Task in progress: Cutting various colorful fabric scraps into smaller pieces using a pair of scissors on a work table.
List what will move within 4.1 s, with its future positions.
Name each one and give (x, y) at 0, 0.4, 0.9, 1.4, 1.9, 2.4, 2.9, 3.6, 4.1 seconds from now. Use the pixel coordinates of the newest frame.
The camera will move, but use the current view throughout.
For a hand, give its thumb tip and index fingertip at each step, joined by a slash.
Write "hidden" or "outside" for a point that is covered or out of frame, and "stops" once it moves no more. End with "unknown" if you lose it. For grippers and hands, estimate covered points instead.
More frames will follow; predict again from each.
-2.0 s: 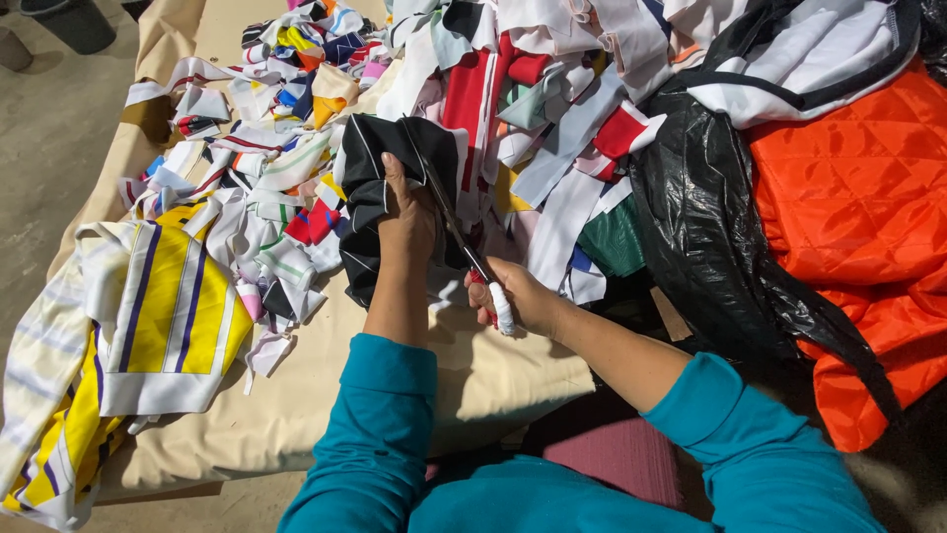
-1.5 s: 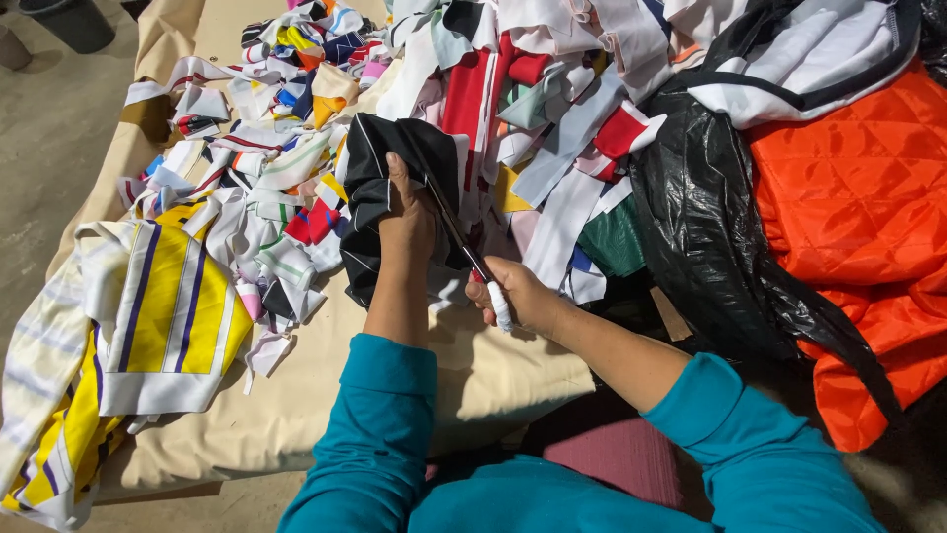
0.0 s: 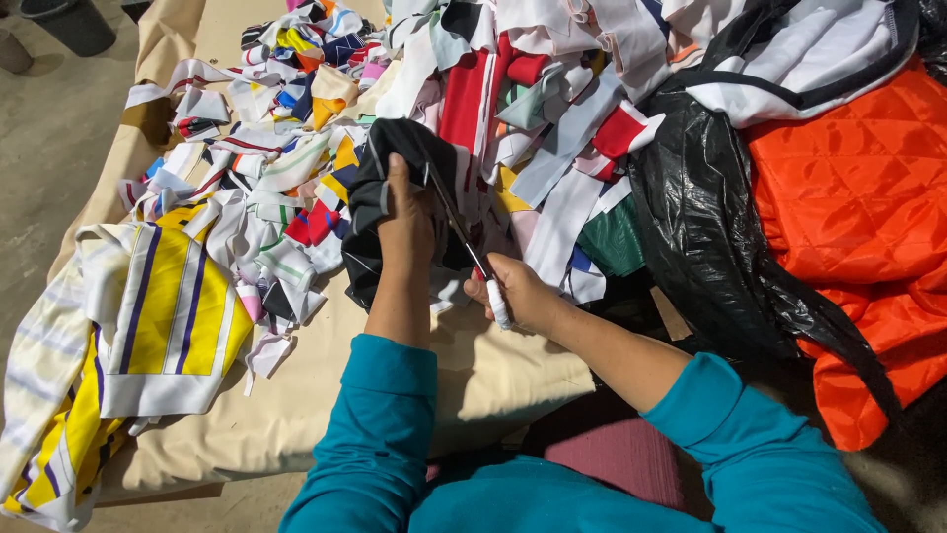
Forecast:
black fabric piece with white stripes and white edge: (391, 184) (375, 181) (381, 179) (381, 181) (370, 187) (373, 184) (378, 183) stops
left hand: (397, 155)/(417, 153) (386, 157)/(394, 154) (420, 162)/(420, 158) (420, 176)/(416, 168) (375, 144)/(385, 132) (413, 165)/(410, 169) (419, 172)/(422, 184) (424, 175)/(419, 168) (436, 182)/(416, 175)

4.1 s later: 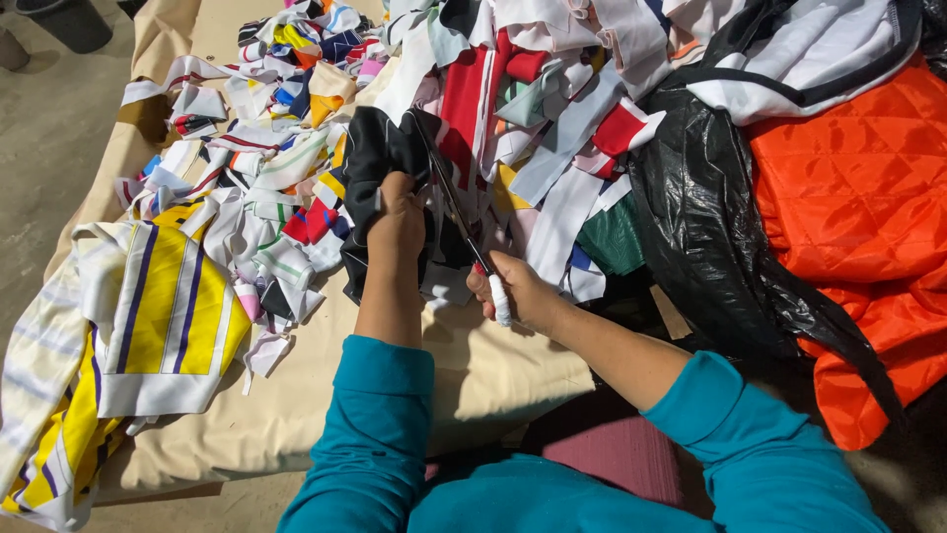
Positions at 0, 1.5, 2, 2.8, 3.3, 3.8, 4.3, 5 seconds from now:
left hand: (433, 179)/(414, 172) (407, 178)/(409, 179) (426, 187)/(416, 198) (381, 150)/(397, 142) (397, 152)/(413, 139) (393, 153)/(406, 138) (410, 148)/(412, 134) (418, 163)/(413, 146)
right hand: (463, 271)/(475, 281) (465, 276)/(471, 288) (463, 276)/(473, 285) (455, 297)/(464, 293) (460, 283)/(465, 288) (458, 287)/(469, 288) (458, 282)/(469, 286) (459, 279)/(472, 285)

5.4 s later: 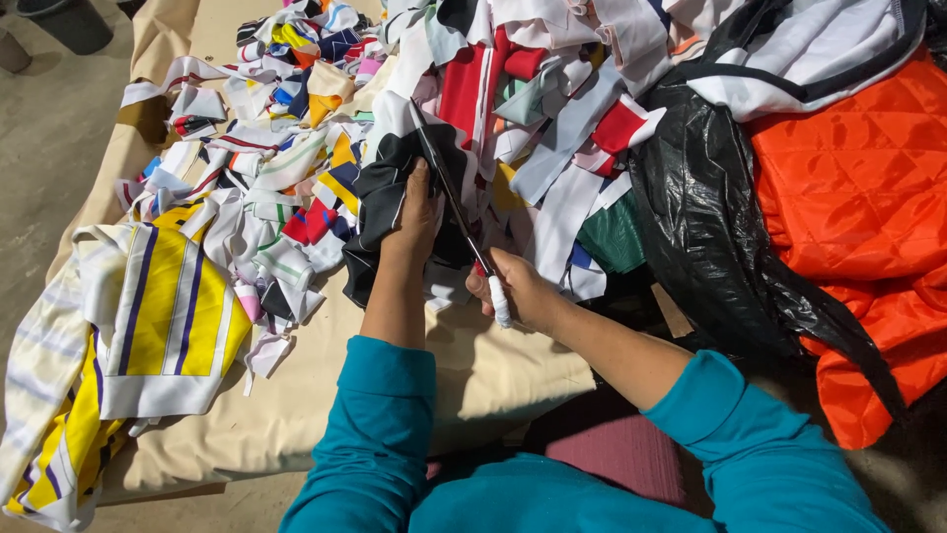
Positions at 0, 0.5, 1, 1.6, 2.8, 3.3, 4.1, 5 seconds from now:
scissors with red and white wrapped handles: (465, 231) (446, 237) (463, 237) stops
black fabric piece with white stripes and white edge: (391, 182) (365, 184) (381, 182) (380, 182) (384, 182) (387, 181) (387, 188) (389, 188)
left hand: (435, 169)/(429, 151) (375, 158)/(386, 147) (405, 158)/(416, 148) (406, 152)/(415, 150) (416, 160)/(415, 145) (412, 163)/(410, 147) (414, 159)/(442, 141) (409, 168)/(418, 149)
right hand: (463, 276)/(475, 284) (456, 299)/(469, 300) (465, 280)/(470, 284) stops

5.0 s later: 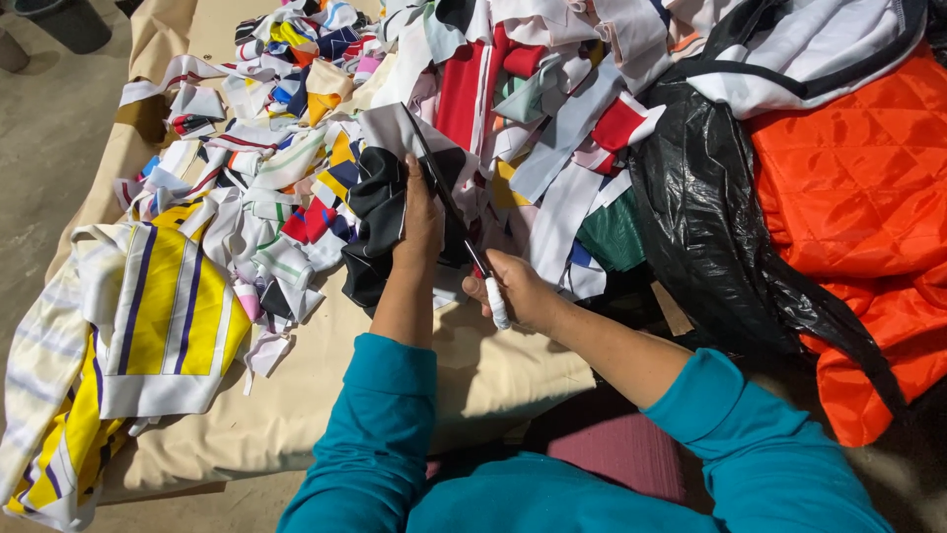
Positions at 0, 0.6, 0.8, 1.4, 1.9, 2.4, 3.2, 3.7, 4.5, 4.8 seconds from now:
scissors with red and white wrapped handles: (462, 232) (463, 230) (463, 230) (467, 228) (470, 226) (472, 223) (478, 218) (480, 216) (483, 212) (485, 209)
left hand: (407, 166)/(416, 147) (417, 167)/(408, 147) (412, 150)/(406, 134) (427, 165)/(425, 148) (452, 186)/(438, 159) (448, 173)/(447, 155) (452, 187)/(450, 186) (445, 178)/(442, 183) (451, 182)/(445, 193) (452, 185)/(445, 197)
right hand: (458, 282)/(476, 287) (460, 279)/(477, 284) (460, 279)/(476, 284) (461, 267)/(475, 278) (461, 266)/(472, 278) (462, 264)/(476, 281) (468, 255)/(480, 275) (468, 253)/(480, 271) stops

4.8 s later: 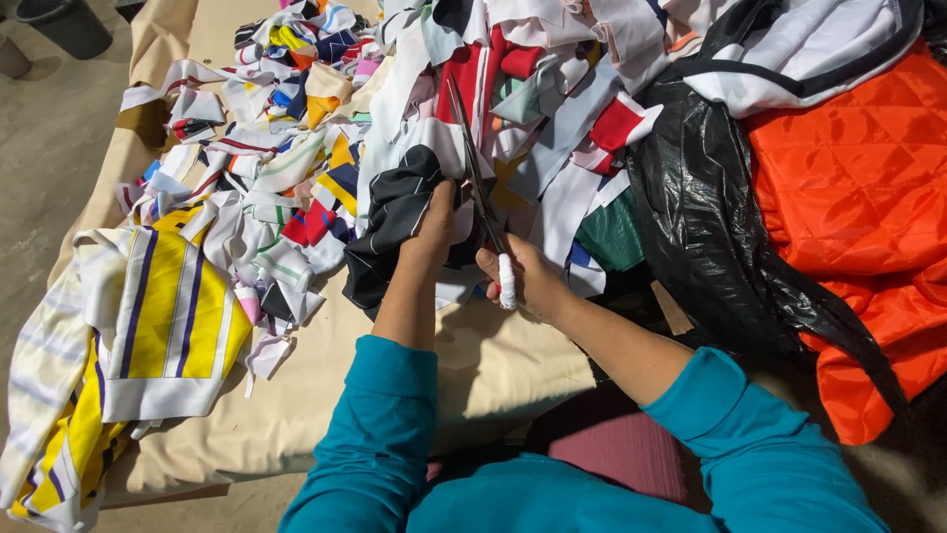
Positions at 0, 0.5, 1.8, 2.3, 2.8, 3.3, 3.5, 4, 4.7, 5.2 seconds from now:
scissors with red and white wrapped handles: (484, 210) (491, 201) (485, 329) stops
black fabric piece with white stripes and white edge: (402, 198) (388, 192) (360, 203) (358, 204) (372, 205) (418, 211) (422, 210) (437, 164) (423, 163) (377, 142)
left hand: (451, 187)/(444, 200) (469, 175)/(461, 163) (381, 159)/(391, 149) (383, 162)/(391, 152) (407, 165)/(419, 153) (493, 196)/(472, 182) (505, 219)/(485, 196) (325, 177)/(372, 136) (369, 147)/(377, 159) (292, 126)/(296, 130)
right hand: (470, 249)/(483, 268) (476, 243)/(489, 258) (522, 317)/(512, 302) (460, 250)/(458, 242) outside (457, 187)/(458, 191) (470, 179)/(474, 182) (540, 144)/(544, 140) (521, 175)/(524, 152) (531, 159)/(533, 135)

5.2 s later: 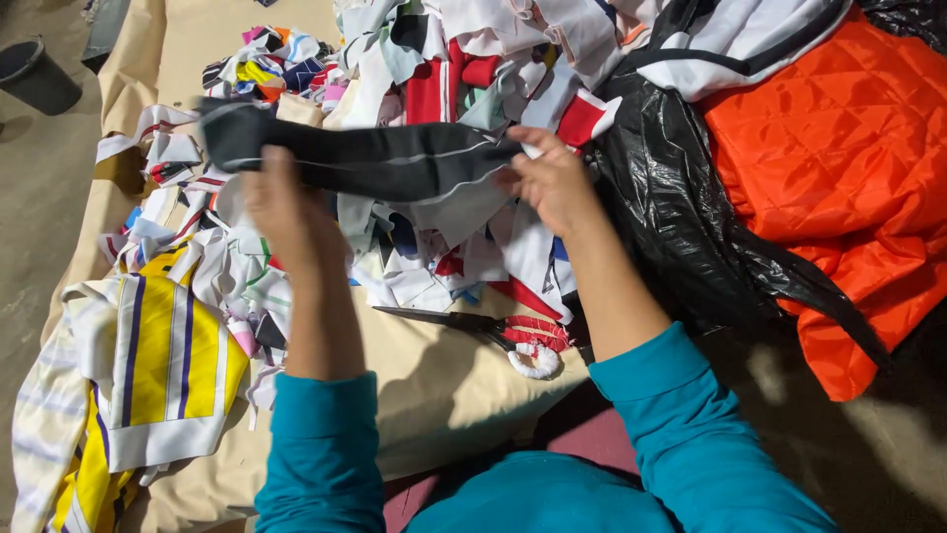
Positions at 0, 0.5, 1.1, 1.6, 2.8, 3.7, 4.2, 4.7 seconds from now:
scissors with red and white wrapped handles: (485, 326) (485, 326) (485, 326) (485, 326) (485, 326) (485, 326) (488, 321) (508, 306)
black fabric piece with white stripes and white edge: (363, 157) (421, 184) (363, 107) (370, 203) (393, 186) (396, 199) (375, 190) (364, 172)
left hand: (278, 150)/(282, 154) (411, 193)/(434, 198) (380, 189)/(430, 191) (393, 188)/(407, 189) (349, 190)/(359, 200) (412, 172)/(443, 173) (368, 181)/(401, 168) (353, 177)/(356, 168)
right hand: (513, 157)/(512, 133) (483, 198)/(463, 183) (430, 53)/(405, 19) (404, 230)/(417, 246) (448, 159)/(445, 166) (472, 192)/(465, 190) (510, 344)/(506, 328) (549, 326)/(546, 316)

